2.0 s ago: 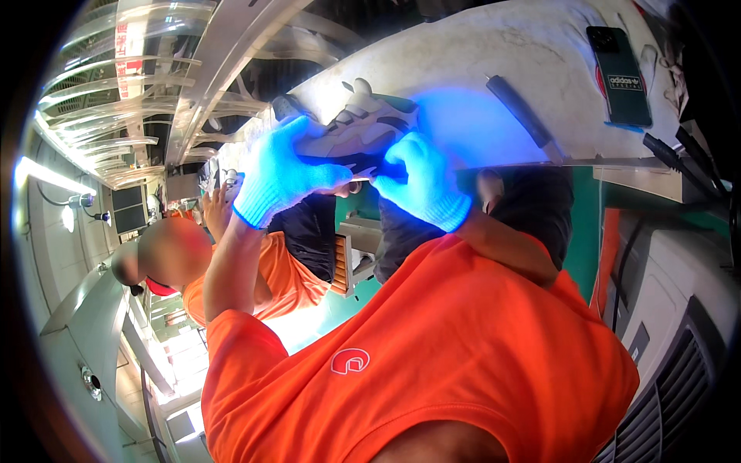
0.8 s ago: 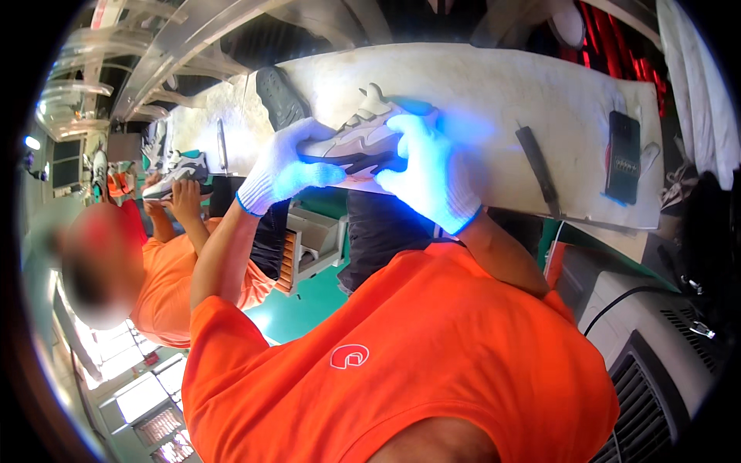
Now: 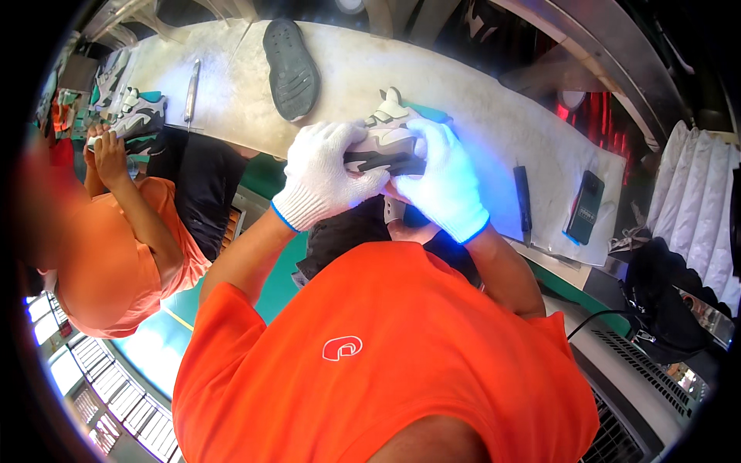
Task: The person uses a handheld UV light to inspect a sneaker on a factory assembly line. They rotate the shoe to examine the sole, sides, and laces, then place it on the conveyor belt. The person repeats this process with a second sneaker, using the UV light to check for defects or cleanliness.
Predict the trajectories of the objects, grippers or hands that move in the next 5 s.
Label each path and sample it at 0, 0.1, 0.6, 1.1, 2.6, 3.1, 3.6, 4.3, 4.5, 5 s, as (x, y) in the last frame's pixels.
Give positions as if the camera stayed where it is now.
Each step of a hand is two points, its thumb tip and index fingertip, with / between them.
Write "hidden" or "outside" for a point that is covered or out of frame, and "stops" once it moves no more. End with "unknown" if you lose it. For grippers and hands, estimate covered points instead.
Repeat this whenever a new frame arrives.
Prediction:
white and grey sneaker with pink sole: (384, 145) (385, 143) (377, 143) (370, 149) (472, 141) (454, 212) (422, 231) (467, 234) (470, 247) (468, 252)
left hand: (374, 176)/(360, 135) (374, 172)/(359, 132) (376, 160)/(366, 113) (393, 146)/(371, 110) (452, 194)/(425, 171) (430, 252)/(410, 223) (416, 289)/(384, 258) (468, 304)/(454, 270) (461, 292)/(455, 261) (463, 289)/(456, 241)
right hand: (401, 176)/(411, 127) (402, 173)/(413, 125) (395, 173)/(404, 120) (397, 173)/(409, 112) (464, 180)/(479, 155) (459, 260)/(481, 176) (387, 290)/(423, 222) (451, 294)/(486, 254) (453, 304)/(485, 264) (454, 293)/(484, 257)

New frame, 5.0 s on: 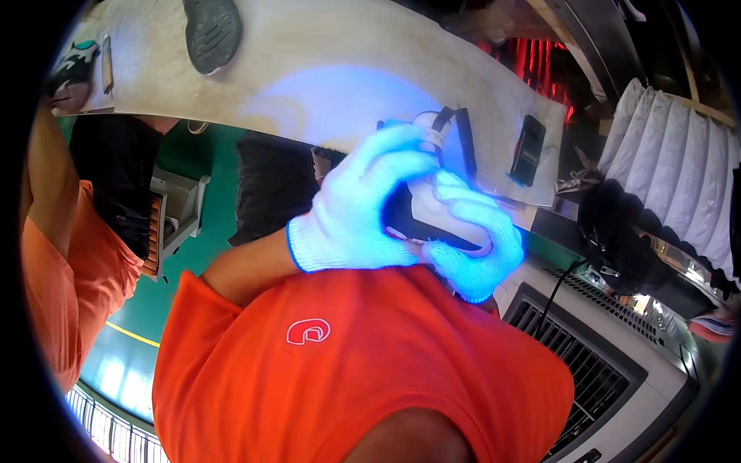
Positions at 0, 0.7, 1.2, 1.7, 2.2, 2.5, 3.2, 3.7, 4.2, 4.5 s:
white and grey sneaker with pink sole: (424, 199) (352, 114) (357, 111) (359, 102) (327, 101) (354, 93) (459, 67) (473, 107) (476, 111) (493, 116)
left hand: (423, 240)/(412, 188) (336, 152)/(343, 122) (342, 150)/(372, 90) (360, 142)/(377, 85) (251, 83)/(259, 43) (301, 91)/(329, 33) (417, 89)/(407, 30) (410, 125)/(424, 52) (420, 129)/(427, 63) (438, 127)/(444, 74)
right hand: (417, 246)/(450, 202) (360, 163)/(365, 113) (360, 155)/(375, 102) (374, 135)/(368, 98) (396, 96)/(415, 75) (423, 44)/(393, 56) (514, 105)/(486, 22) (511, 175)/(492, 51) (501, 168)/(491, 62) (531, 150)/(511, 64)

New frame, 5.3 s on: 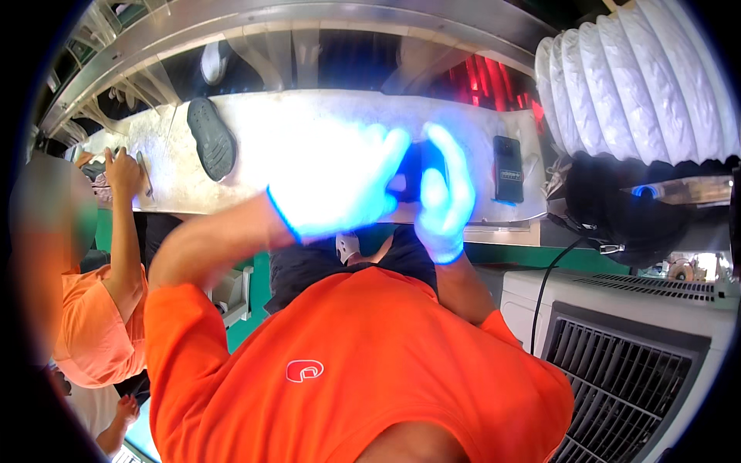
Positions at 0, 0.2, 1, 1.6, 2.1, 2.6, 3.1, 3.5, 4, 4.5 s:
white and grey sneaker with pink sole: (411, 174) (395, 197) (393, 206) (311, 186) (301, 190) (291, 186) (290, 185) (286, 183) stops
black-handled hand tool: (438, 185) (438, 185) (438, 185) (418, 177) (404, 171) (321, 155) (323, 167) (335, 164) (330, 168) (323, 176)
left hand: (399, 207)/(388, 161) (397, 221)/(391, 170) (399, 235)/(398, 210) (317, 243)/(260, 146) (286, 238)/(258, 156) (295, 237)/(270, 154) (303, 233)/(267, 155) (298, 230)/(256, 168) (300, 233)/(257, 171) (297, 229)/(259, 175)
right hand: (431, 171)/(432, 136) (434, 195)/(437, 154) (439, 201)/(430, 186) (382, 173)/(413, 141) (386, 172)/(399, 165) (379, 79)/(349, 97) (377, 101)/(354, 120) (373, 92)/(354, 124) (339, 115)/(332, 130) (334, 120)/(320, 138)

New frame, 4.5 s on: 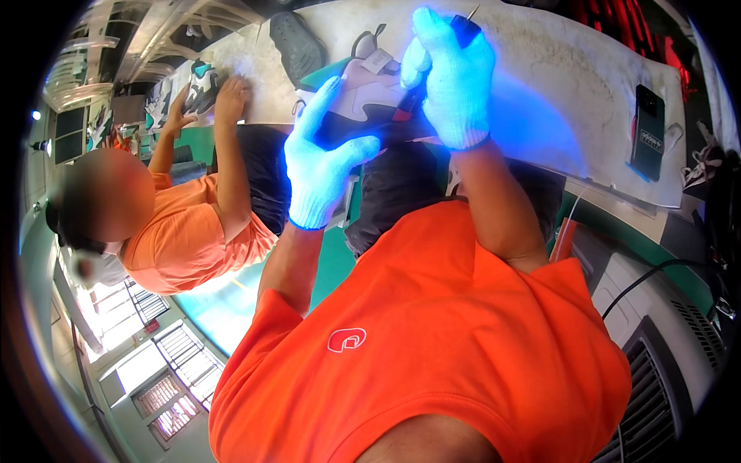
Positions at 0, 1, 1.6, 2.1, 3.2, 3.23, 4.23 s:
white and grey sneaker with pink sole: (365, 95) (391, 90) (441, 65) (423, 80) (424, 103) (422, 104) (442, 78)
black-handled hand tool: (419, 87) hidden (551, 123) (501, 37) (505, 66) (504, 66) (495, 50)
left hand: (382, 148)/(343, 84) (412, 128)/(344, 69) (442, 86)/(430, 18) (381, 110)/(367, 67) (390, 145)/(375, 80) (391, 144)/(375, 80) (425, 123)/(419, 27)
right hand: (430, 20)/(414, 42) (431, 125)/(445, 69) (555, 67)/(546, 66) (477, 45)/(477, 47) (467, 84)/(476, 53) (467, 83)/(476, 52) outside/(508, 1)

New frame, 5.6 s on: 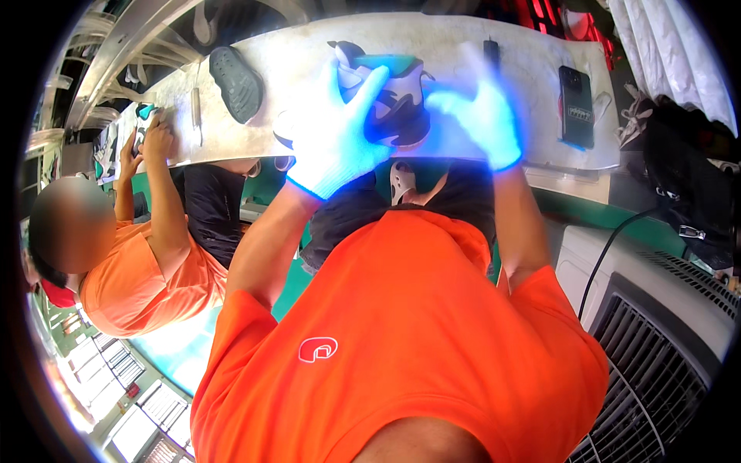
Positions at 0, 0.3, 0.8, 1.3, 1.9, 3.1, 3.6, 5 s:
white and grey sneaker with pink sole: (380, 104) (373, 106) (378, 106) (366, 96) (371, 111) (371, 95) (379, 77) (323, 112)
black-handled hand tool: (491, 58) (491, 58) (491, 58) (491, 58) (491, 58) (491, 58) (482, 82) (486, 117)
left hand: (384, 143)/(385, 72) (389, 148)/(385, 82) (392, 148)/(386, 78) (356, 147)/(331, 71) (354, 151)/(332, 89) (368, 142)/(351, 84) (361, 117)/(344, 53) (279, 120)/(270, 97)
right hand: (433, 101)/(462, 52) (394, 142)/(397, 89) (389, 138)/(394, 106) (374, 137)/(421, 71) (372, 145)/(423, 99) (385, 125)/(417, 84) (450, 85)/(467, 76) (375, 139)/(378, 85)

